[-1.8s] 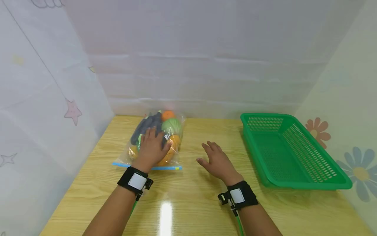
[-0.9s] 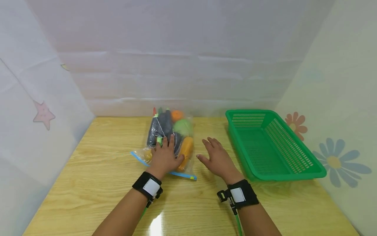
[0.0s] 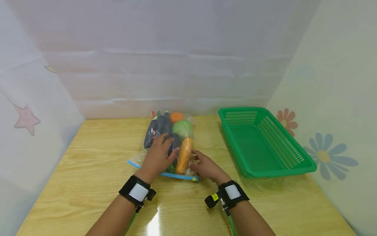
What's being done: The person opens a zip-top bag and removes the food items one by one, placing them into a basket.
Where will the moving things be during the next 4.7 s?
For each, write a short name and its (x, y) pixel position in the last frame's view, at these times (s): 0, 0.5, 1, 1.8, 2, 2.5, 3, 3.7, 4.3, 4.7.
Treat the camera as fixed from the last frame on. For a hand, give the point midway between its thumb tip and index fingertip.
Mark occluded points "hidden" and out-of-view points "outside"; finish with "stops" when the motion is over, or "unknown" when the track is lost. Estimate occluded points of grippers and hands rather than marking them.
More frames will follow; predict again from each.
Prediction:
clear zip-top bag with blue seal: (168, 144) (167, 142) (166, 141) (166, 138) (168, 137) (175, 134) (177, 136) (177, 144) (179, 143) (180, 143)
long yellow-orange squash: (185, 155) (185, 155) (185, 155) (185, 143) (187, 140) (194, 136) (195, 138) (196, 143) stops
plump dark purple eggplant: (175, 144) (171, 144) (171, 144) (169, 139) (171, 136) (178, 134) (180, 136) (182, 144) stops
pair of green pea pods: (171, 167) (171, 167) (171, 167) (160, 150) (165, 147) (179, 146) (180, 147) (192, 156) stops
yellow-brown potato: (148, 158) (152, 158) (152, 158) (150, 155) (153, 152) (160, 153) (167, 153) hidden hidden hidden
left hand: (180, 146) (199, 179) (194, 165) (191, 158) (187, 157) (174, 157) (156, 168) (190, 173) (188, 154) (187, 151)
right hand: (193, 158) (195, 154) (197, 155) (196, 155) (202, 149) (215, 143) (218, 143) (221, 143) stops

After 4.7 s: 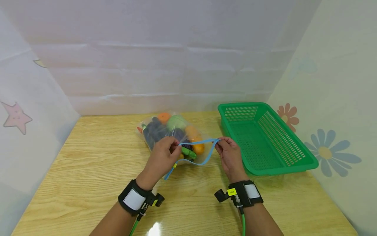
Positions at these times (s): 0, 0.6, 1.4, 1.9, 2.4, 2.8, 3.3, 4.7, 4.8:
long yellow-orange squash: (195, 140) (195, 140) (195, 140) (195, 140) (195, 140) (195, 140) (200, 146) (195, 141) (195, 141)
plump dark purple eggplant: (181, 138) (181, 138) (181, 138) (181, 138) (181, 138) (181, 138) (190, 151) (189, 154) (189, 154)
pair of green pea pods: (188, 153) (188, 153) (188, 153) (188, 153) (188, 153) (188, 153) (195, 162) (191, 165) (191, 165)
yellow-brown potato: hidden hidden (175, 161) (175, 161) (175, 161) (175, 161) (185, 167) (181, 169) (181, 169)
left hand: (184, 148) (183, 146) (180, 176) (166, 179) (179, 172) (185, 156) (187, 144) (184, 141) (184, 141)
right hand: (222, 140) (222, 138) (217, 140) (219, 139) (217, 139) (218, 140) (221, 139) (202, 153) (203, 154)

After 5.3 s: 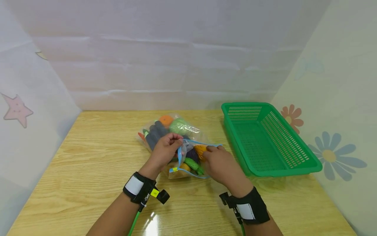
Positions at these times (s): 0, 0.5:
long yellow-orange squash: (203, 152) (218, 148)
right hand: (212, 163) (233, 144)

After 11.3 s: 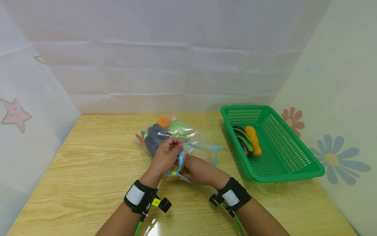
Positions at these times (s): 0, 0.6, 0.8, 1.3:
yellow-brown potato: (184, 171) (187, 170) (193, 167) (240, 131)
right hand: (181, 170) (187, 169) (195, 167) (242, 131)

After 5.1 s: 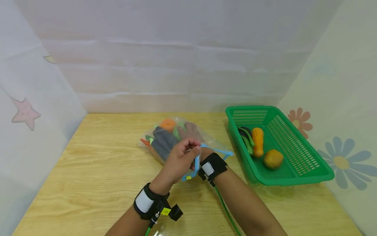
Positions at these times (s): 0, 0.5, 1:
clear zip-top bag with blue seal: (181, 144) (186, 145) (189, 148)
left hand: (204, 147) (200, 143) (197, 142)

